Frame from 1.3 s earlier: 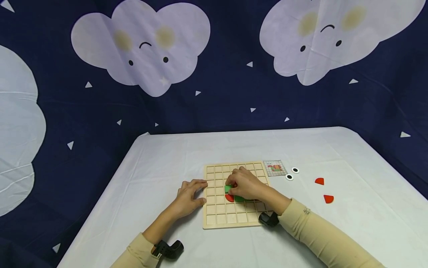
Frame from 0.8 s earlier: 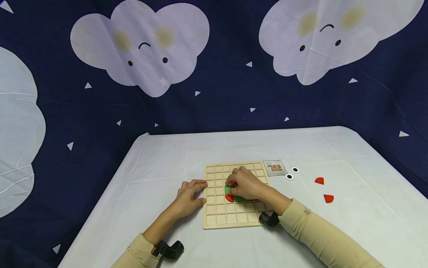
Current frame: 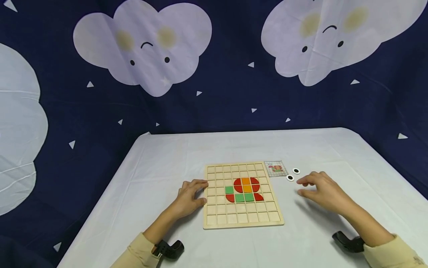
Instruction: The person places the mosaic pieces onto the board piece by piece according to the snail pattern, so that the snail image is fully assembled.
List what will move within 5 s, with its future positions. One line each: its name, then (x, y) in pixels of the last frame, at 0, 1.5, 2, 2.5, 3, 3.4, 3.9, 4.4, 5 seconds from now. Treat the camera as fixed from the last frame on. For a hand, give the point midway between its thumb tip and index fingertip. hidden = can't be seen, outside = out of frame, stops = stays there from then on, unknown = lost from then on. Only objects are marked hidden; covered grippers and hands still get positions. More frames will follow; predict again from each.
red quarter-circle tile: hidden (323, 199) (321, 197) (268, 185) (234, 178) (228, 178) (227, 179) stops
right hand: (298, 188) (322, 201) (318, 200) (268, 186) (232, 181) (226, 181) stops

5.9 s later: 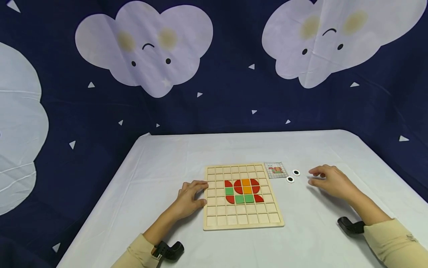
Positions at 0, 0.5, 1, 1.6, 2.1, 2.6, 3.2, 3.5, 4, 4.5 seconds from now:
red quarter-circle tile: (321, 183) (321, 183) (321, 183) (289, 177) (239, 177) (220, 180) (221, 183) stops
right hand: (309, 177) (322, 183) (324, 185) (293, 177) (242, 178) (222, 182) (222, 185) (222, 186) (230, 177) (269, 172)

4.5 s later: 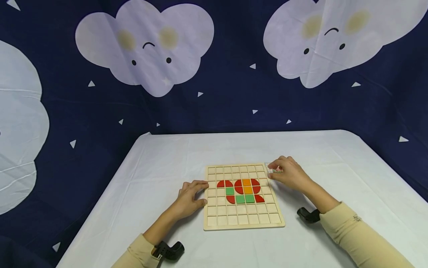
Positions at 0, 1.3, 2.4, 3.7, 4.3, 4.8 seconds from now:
round black-and-white eye tile: hidden (291, 178) (234, 173) (228, 176) stops
right hand: (269, 172) (293, 180) (235, 174) (229, 176) (266, 163) (295, 168)

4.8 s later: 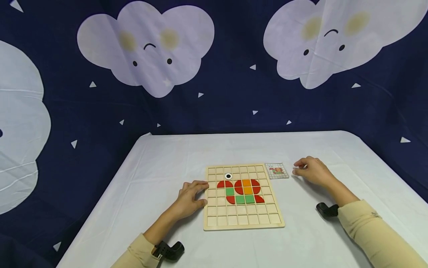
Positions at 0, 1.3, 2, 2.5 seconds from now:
round black-and-white eye tile: (296, 173) (289, 169) (235, 170) (219, 173)
right hand: (295, 169) (290, 170) (236, 173) (218, 176)

